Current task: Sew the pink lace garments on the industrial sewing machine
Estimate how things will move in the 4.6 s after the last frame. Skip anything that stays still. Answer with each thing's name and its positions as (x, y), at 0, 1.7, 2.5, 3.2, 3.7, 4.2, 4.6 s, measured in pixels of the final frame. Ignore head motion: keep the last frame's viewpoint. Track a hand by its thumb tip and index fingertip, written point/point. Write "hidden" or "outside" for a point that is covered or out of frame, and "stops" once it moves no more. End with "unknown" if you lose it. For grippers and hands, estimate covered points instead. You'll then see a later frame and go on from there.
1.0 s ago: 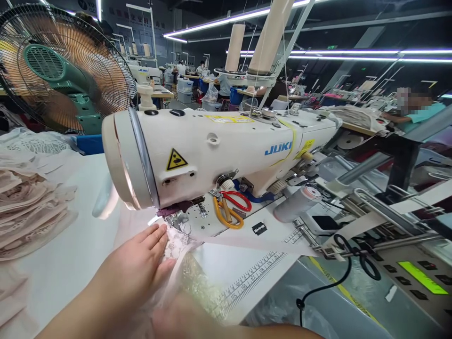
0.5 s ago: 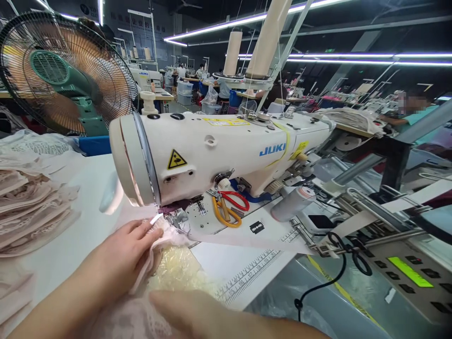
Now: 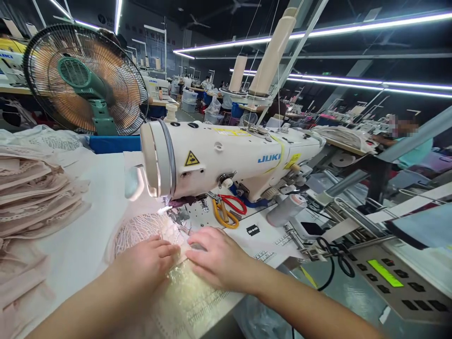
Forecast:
pink lace garment: (150, 259) (148, 267) (152, 270) (161, 263) (161, 264) (161, 261) (160, 257)
left hand: (164, 272)/(182, 264) (157, 230)/(164, 231) (144, 232)/(156, 222) (148, 234)/(163, 222) (155, 231)/(164, 223) (155, 230)/(165, 226) (154, 233)/(160, 230)
right hand: (193, 267)/(187, 256) (176, 262)/(181, 253) (173, 266)/(176, 277) (181, 261)/(176, 246) (179, 261)/(175, 238) (179, 255)/(176, 235) (180, 243)/(177, 234)

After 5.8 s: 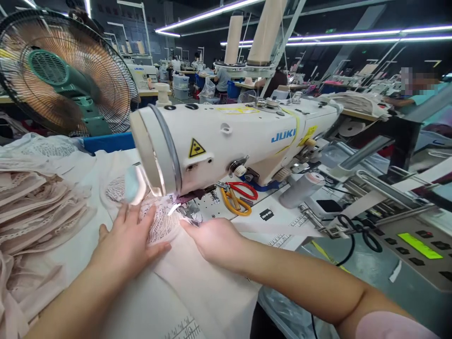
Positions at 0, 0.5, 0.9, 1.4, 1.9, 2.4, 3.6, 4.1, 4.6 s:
pink lace garment: (169, 243) (167, 236) (167, 237) (163, 227) (166, 233) (170, 234) (134, 261) (120, 318) (128, 276)
left hand: (163, 238)/(150, 207) (155, 231)/(145, 204) (153, 230)/(148, 207) (184, 263)/(181, 252) (158, 232)/(150, 224) (158, 227)/(149, 222) (127, 316)/(129, 289) (149, 278)/(151, 278) (147, 270)/(156, 261)
right hand: (204, 245)/(183, 221) (203, 244)/(185, 223) (199, 242)/(185, 225) (202, 249)/(192, 236) (202, 245)/(194, 235) (203, 242)/(194, 236) (205, 239)/(203, 247) (203, 266)/(198, 267) (150, 244)/(121, 221)

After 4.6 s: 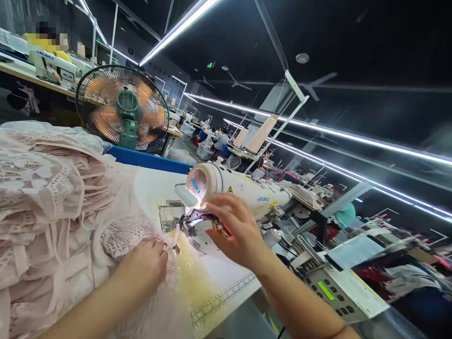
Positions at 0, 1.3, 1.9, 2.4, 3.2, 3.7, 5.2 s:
pink lace garment: (140, 268) (139, 262) (138, 266) (144, 268) (143, 268) (145, 268) (149, 289)
round JUKI machine face cover: (198, 184) (201, 145) (202, 145) (200, 146) (192, 151) (200, 182) (200, 182)
left hand: (160, 265)/(162, 263) (157, 266)/(163, 262) (159, 271)/(163, 261) (157, 271)/(162, 263) (159, 268)/(163, 263) (158, 267)/(162, 263) (177, 254)/(170, 262)
right hand: (206, 229)/(202, 210) (192, 173)/(188, 175) (191, 171)/(186, 175) (191, 175)/(190, 177) (184, 167)/(187, 173) outside (191, 233)/(189, 236)

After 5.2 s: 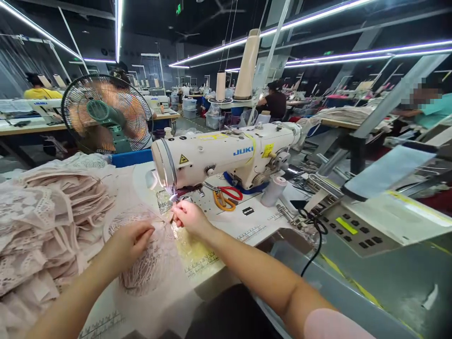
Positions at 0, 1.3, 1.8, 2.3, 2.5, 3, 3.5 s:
right hand: (172, 211)/(171, 213) (162, 175)/(168, 181) (189, 211)/(188, 208) (181, 202)/(184, 205) (183, 199)/(185, 203) (192, 215)/(172, 202) (188, 218)/(177, 197)

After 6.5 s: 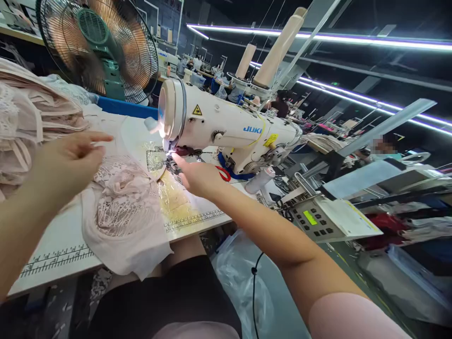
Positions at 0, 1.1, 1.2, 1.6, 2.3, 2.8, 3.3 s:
left hand: (117, 158)/(123, 151) (167, 162)/(168, 162) (167, 162)/(168, 162) (165, 163)/(167, 163) (130, 145)/(132, 143) (104, 140)/(104, 138) (69, 138)/(70, 136)
right hand: (183, 176)/(175, 155) (183, 170)/(171, 157) (181, 171)/(170, 158) (175, 174)/(167, 163) (173, 193)/(167, 169) (172, 183)/(160, 160) (172, 181)/(168, 156)

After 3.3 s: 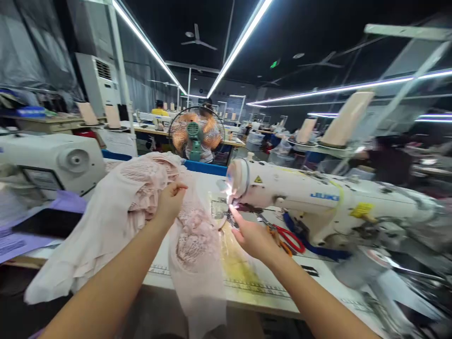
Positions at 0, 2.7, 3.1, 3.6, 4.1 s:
right hand: (236, 230)/(233, 207) (252, 165)/(245, 173) (254, 177)/(256, 184) (257, 173)/(255, 182) (253, 162)/(251, 170)

